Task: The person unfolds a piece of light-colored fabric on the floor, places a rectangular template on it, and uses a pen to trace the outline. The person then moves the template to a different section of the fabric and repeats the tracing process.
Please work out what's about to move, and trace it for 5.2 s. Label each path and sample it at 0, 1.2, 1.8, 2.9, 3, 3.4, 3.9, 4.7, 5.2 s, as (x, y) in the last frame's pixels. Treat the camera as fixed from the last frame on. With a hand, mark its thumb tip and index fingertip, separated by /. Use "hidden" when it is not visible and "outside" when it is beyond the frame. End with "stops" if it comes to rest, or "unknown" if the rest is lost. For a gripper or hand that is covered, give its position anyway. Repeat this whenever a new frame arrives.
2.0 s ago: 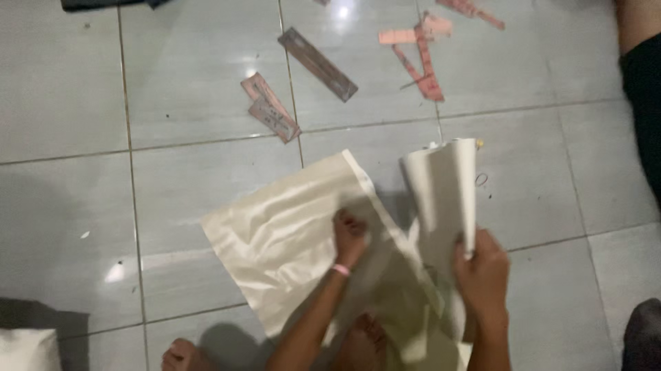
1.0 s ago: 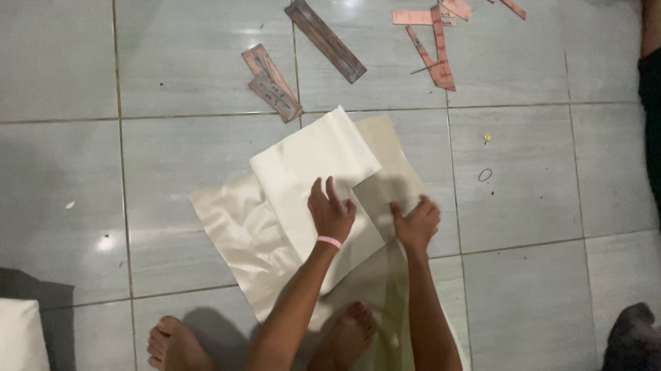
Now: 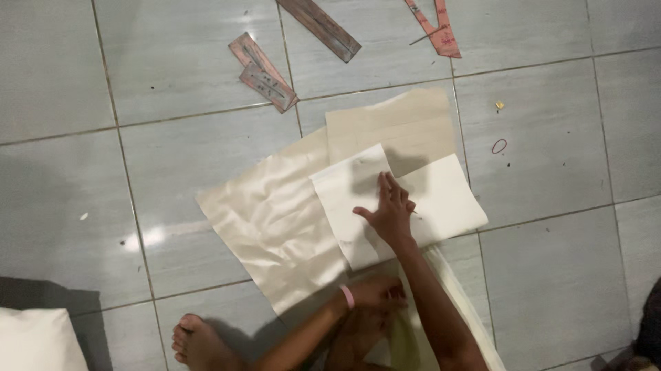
notched beige fabric piece: (398, 175) (426, 207) (445, 188) (505, 158) stops
long glossy beige fabric sheet: (294, 232) (294, 232) (294, 232) (294, 232) (340, 292) (358, 352) (300, 278) (329, 251) (329, 251)
dark rectangular template: (320, 25) (320, 25) (320, 25) (320, 25) (320, 25) (320, 25) (320, 25) (320, 25) (327, 62)
left hand: (406, 308)/(404, 296) (328, 180)/(321, 188) (390, 236)/(384, 243) (326, 314)/(297, 264) (321, 310)/(296, 257) (278, 306)/(266, 265) (274, 340)/(258, 282) (394, 88)/(377, 44) (342, 115)/(350, 95)
right hand: (352, 209)/(382, 170) (543, 286)/(551, 276) (445, 254)/(474, 240) (453, 342)/(479, 341) (442, 357)/(469, 356) outside outside (480, 160)/(458, 166) (463, 152)/(461, 168)

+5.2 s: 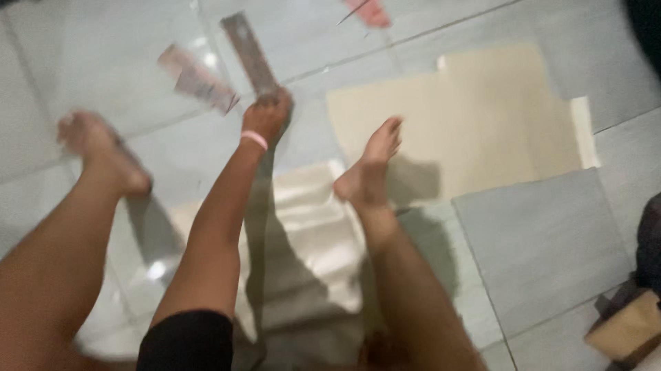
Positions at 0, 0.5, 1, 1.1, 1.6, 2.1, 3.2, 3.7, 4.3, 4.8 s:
dark rectangular template: (251, 59) (231, 176) (246, 261) (249, 256) (210, 252) (205, 255) (206, 252) (206, 252) (204, 252) (213, 246)
left hand: (278, 107)/(281, 86) (205, 213)/(196, 201) (257, 300)/(250, 276) (223, 284)/(196, 253) (212, 292)/(187, 241) (213, 294)/(188, 243) (212, 291)/(189, 242) (213, 291)/(190, 242) (211, 296)/(188, 243) (234, 277)/(227, 255)
right hand: (385, 111)/(399, 131) (400, 122)/(397, 120) (259, 242)/(284, 187) (265, 292)/(266, 240) (235, 295)/(224, 253) (231, 298)/(223, 258) (229, 296)/(222, 255) (231, 296)/(223, 255) (230, 297)/(224, 255) (227, 248)/(210, 238)

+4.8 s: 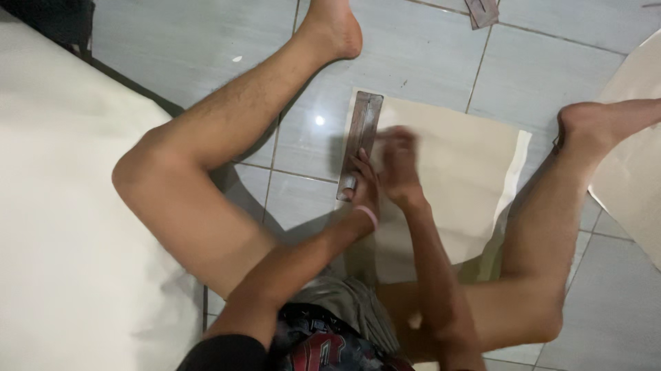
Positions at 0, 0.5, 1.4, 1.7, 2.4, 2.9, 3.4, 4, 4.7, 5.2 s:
dark rectangular template: (360, 145) (363, 146) (357, 148) (357, 147) (355, 145) (355, 143) (356, 146) (386, 154) (380, 151) (379, 151)
thin pen: hidden hidden hidden (359, 205) (354, 206) (369, 202) (391, 190) (417, 176) hidden hidden
left hand: (357, 183)/(362, 160) (359, 190)/(366, 171) (337, 192)/(362, 129) (337, 191)/(362, 129) (336, 190)/(363, 126) (349, 155)/(373, 114) (340, 175)/(358, 115) (368, 190)/(384, 137) (355, 185)/(371, 127) (356, 187)/(370, 130)
right hand: (386, 156)/(379, 138) (353, 189)/(347, 179) (373, 178)/(365, 165) (352, 213)/(345, 210) (361, 217)/(351, 206) (376, 209)/(368, 199) (360, 162)/(357, 160) (416, 178)/(419, 173) (371, 208)/(392, 173) (368, 210)/(389, 174)

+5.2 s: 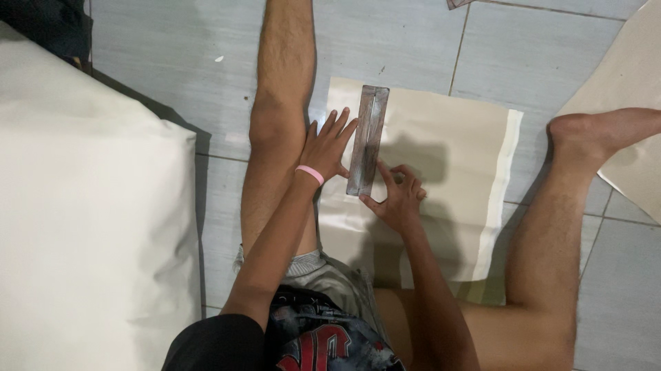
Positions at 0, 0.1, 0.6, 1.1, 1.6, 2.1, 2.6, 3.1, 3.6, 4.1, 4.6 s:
left hand: (346, 179)/(356, 120) (346, 179)/(356, 120) (346, 178)/(356, 120) (346, 178)/(357, 120) (348, 186)/(365, 121) (354, 184)/(382, 119) (352, 186)/(380, 120) (348, 183)/(380, 124) stops
right hand: (361, 201)/(380, 163) (361, 201)/(380, 164) (362, 202)/(379, 164) (362, 202)/(379, 165) (367, 198)/(384, 164) (425, 119)/(420, 114) (369, 202)/(386, 164) (365, 196)/(381, 164) (365, 195)/(380, 164) (367, 193)/(382, 162) (426, 113)/(422, 107)

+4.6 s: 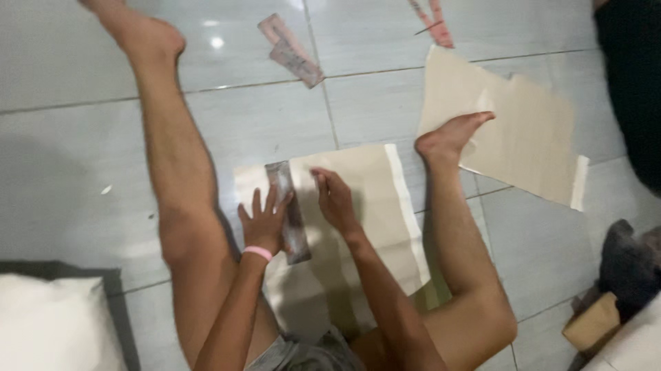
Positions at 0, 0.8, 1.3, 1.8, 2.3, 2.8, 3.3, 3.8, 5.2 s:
dark rectangular template: (288, 212) (286, 211) (283, 211) (283, 211) (305, 206) stops
thin pen: (314, 171) (312, 267) (312, 240) (301, 257) (344, 221) (343, 222) (343, 221) (329, 182) (330, 255)
left hand: (288, 254)/(288, 196) (288, 255)/(288, 195) (284, 254)/(279, 190) (283, 253)/(270, 191) (309, 251)/(306, 199) stops
right hand: (321, 174)/(316, 169) (323, 270)/(311, 264) (326, 246)/(316, 240) (304, 261)/(301, 260) (354, 224)/(347, 218) (353, 223)/(347, 219) (351, 222)/(345, 217) (340, 185)/(335, 180) (347, 263)/(332, 261)

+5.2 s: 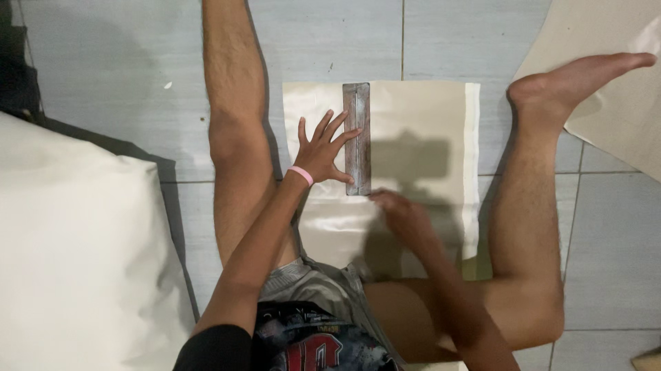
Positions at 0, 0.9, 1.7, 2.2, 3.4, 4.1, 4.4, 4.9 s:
dark rectangular template: (357, 139) (374, 141) (381, 137) (382, 138) (384, 140) (382, 138) (381, 138) (407, 139)
thin pen: (372, 196) (411, 164) (418, 166) (418, 166) (401, 165) (408, 162) (416, 161) (432, 159)
left hand: (350, 188)/(359, 132) (368, 189)/(376, 134) (375, 190)/(384, 133) (375, 190)/(384, 133) (375, 189)/(388, 120) (375, 187)/(378, 117) (375, 185)/(371, 114) (397, 188)/(410, 134)
right hand: (389, 209)/(373, 203) (423, 177)/(418, 168) (428, 174)/(424, 164) (428, 173)/(424, 165) (409, 173)/(397, 162) (422, 169)/(411, 162) (392, 147)/(385, 135) (444, 170)/(439, 159)

